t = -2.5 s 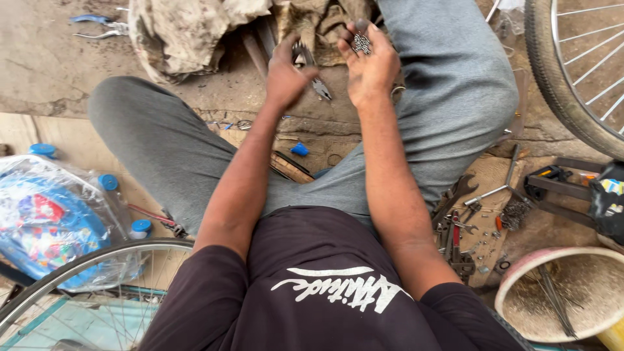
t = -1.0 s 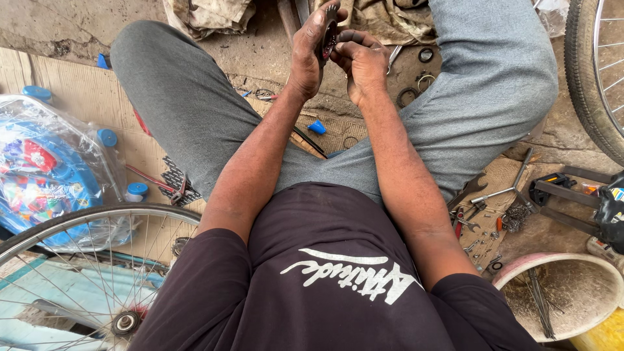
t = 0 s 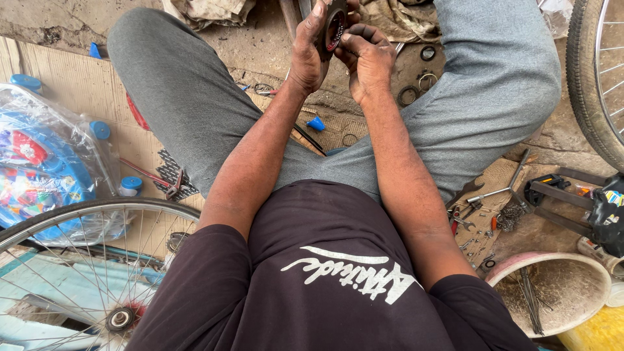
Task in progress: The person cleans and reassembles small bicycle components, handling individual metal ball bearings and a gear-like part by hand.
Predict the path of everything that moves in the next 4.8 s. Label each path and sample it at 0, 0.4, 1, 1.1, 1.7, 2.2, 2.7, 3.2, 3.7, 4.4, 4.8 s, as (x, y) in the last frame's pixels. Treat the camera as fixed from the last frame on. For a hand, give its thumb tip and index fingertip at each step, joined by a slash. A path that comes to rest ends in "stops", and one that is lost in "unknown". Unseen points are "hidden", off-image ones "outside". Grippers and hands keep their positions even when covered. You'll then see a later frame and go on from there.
toothed metal freewheel sprocket: (333, 29) (334, 29) (328, 29) (329, 27) (337, 38) (338, 39) (339, 38) (339, 38) (339, 39) (352, 32) (352, 31)
left hand: (313, 15)/(348, 2) (312, 13)/(349, 4) (302, 1)/outside (307, 1)/outside (333, 8)/(351, 6) (332, 9)/(350, 10) (332, 11)/(352, 8) (332, 10)/(357, 17) (326, 7)/(354, 14) (353, 25)/outside (352, 24)/(360, 5)
right hand: (347, 35)/(353, 30) (341, 36)/(353, 32) (370, 39)/(366, 21) (370, 39)/(365, 21) (353, 38)/(351, 29) (351, 43)/(353, 33) (351, 41)/(357, 31) (352, 40)/(358, 31) (363, 39)/(366, 29) stops

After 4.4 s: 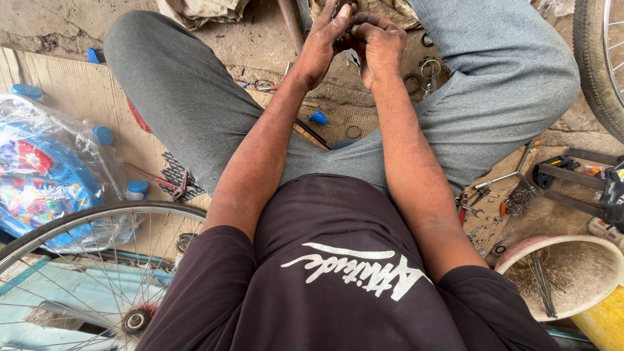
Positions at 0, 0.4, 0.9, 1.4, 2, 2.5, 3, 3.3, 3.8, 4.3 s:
left hand: (343, 16)/outside (341, 16)/outside (340, 13)/outside (342, 17)/outside (328, 7)/outside (318, 5)/outside outside (325, 1)/(353, 3) (332, 7)/outside (330, 6)/outside
right hand: (357, 30)/(355, 19) (354, 29)/(359, 19) (354, 30)/(359, 18) (352, 26)/(359, 16) (355, 23)/(362, 14) (355, 17)/(366, 13) (375, 26)/(372, 9) (362, 26)/(359, 14) (357, 27)/(355, 16) (355, 29)/(356, 19)

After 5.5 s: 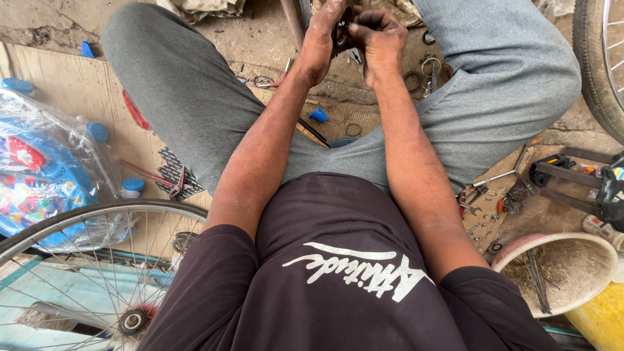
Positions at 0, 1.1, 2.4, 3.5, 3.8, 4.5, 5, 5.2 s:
toothed metal freewheel sprocket: (341, 30) (342, 31) (343, 27) (337, 21) (336, 19) (337, 24) (333, 30) (337, 32)
left hand: (334, 4)/(355, 2) (334, 6)/(354, 6) (326, 2)/(351, 0) (315, 1)/outside (311, 2)/outside outside outside outside
right hand: (353, 27)/(360, 17) (353, 26)/(360, 15) (354, 26)/(366, 19) (347, 29)/(360, 28) (338, 33)/(356, 24) (359, 26)/(363, 27) (361, 33)/(355, 21) (356, 32)/(351, 22)

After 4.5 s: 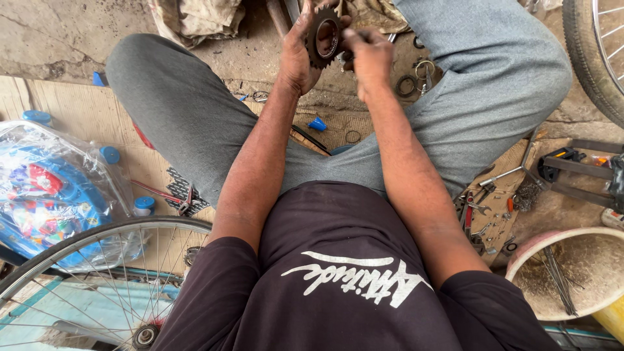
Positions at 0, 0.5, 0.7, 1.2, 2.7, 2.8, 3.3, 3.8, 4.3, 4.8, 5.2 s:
bunch of small steel ball bearings: hidden (345, 44) hidden hidden hidden hidden hidden hidden hidden (364, 30) hidden
left hand: (300, 15)/(331, 3) (311, 13)/(332, 2) (320, 14)/(334, 1) (316, 13)/(334, 10) (316, 11)/outside (319, 12)/outside (321, 14)/outside (323, 15)/(338, 2) (314, 11)/(338, 7) (306, 6)/outside (318, 7)/(335, 5)
right hand: (347, 36)/(351, 37) (349, 43)/(342, 32) (344, 42)/(338, 33) (342, 44)/(339, 35) (349, 38)/(346, 29) (344, 39)/(343, 29) (342, 41)/(342, 31) (342, 38)/(345, 29) (340, 37)/(345, 26) (372, 29)/(367, 14) (350, 34)/(345, 25)

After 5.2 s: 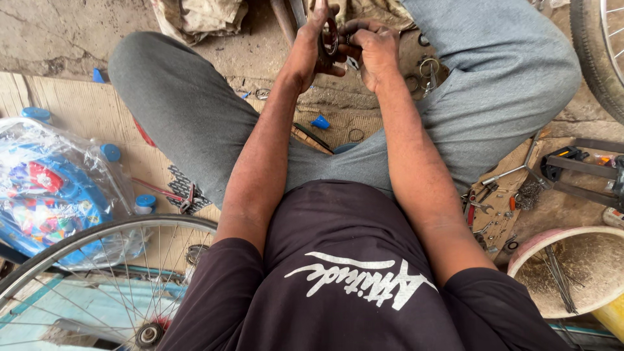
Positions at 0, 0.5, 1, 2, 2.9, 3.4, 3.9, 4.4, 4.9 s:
toothed metal freewheel sprocket: (329, 39) (332, 45) (331, 44) (333, 45) (332, 49) (331, 50) (331, 52) (332, 52) (331, 47)
left hand: (320, 11)/(337, 8) (326, 16)/(340, 14) (324, 17)/(342, 17) (327, 13)/(334, 21) (328, 15)/(338, 22) (328, 21)/(339, 27) (326, 23)/(343, 32) (324, 26)/(348, 36) (319, 28)/(345, 27)

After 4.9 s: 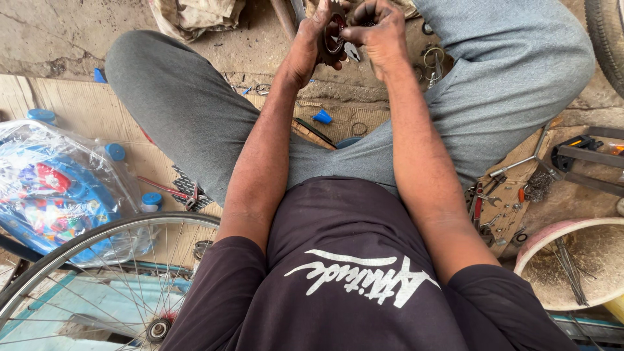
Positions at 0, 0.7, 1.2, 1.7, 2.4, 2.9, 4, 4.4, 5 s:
left hand: (319, 14)/(346, 14) (320, 10)/(344, 9) (314, 7)/outside (325, 6)/(337, 9) (326, 8)/(334, 1) (326, 12)/(339, 7) (310, 3)/outside (326, 4)/(341, 9) (325, 4)/(342, 13)
right hand: (344, 31)/(355, 18) (341, 36)/(354, 26) (362, 29)/(354, 18) (349, 30)/(346, 22) (346, 29)/(346, 21) (345, 29)/(349, 20) (360, 27)/(353, 16) (350, 33)/(345, 23) (344, 35)/(344, 24)

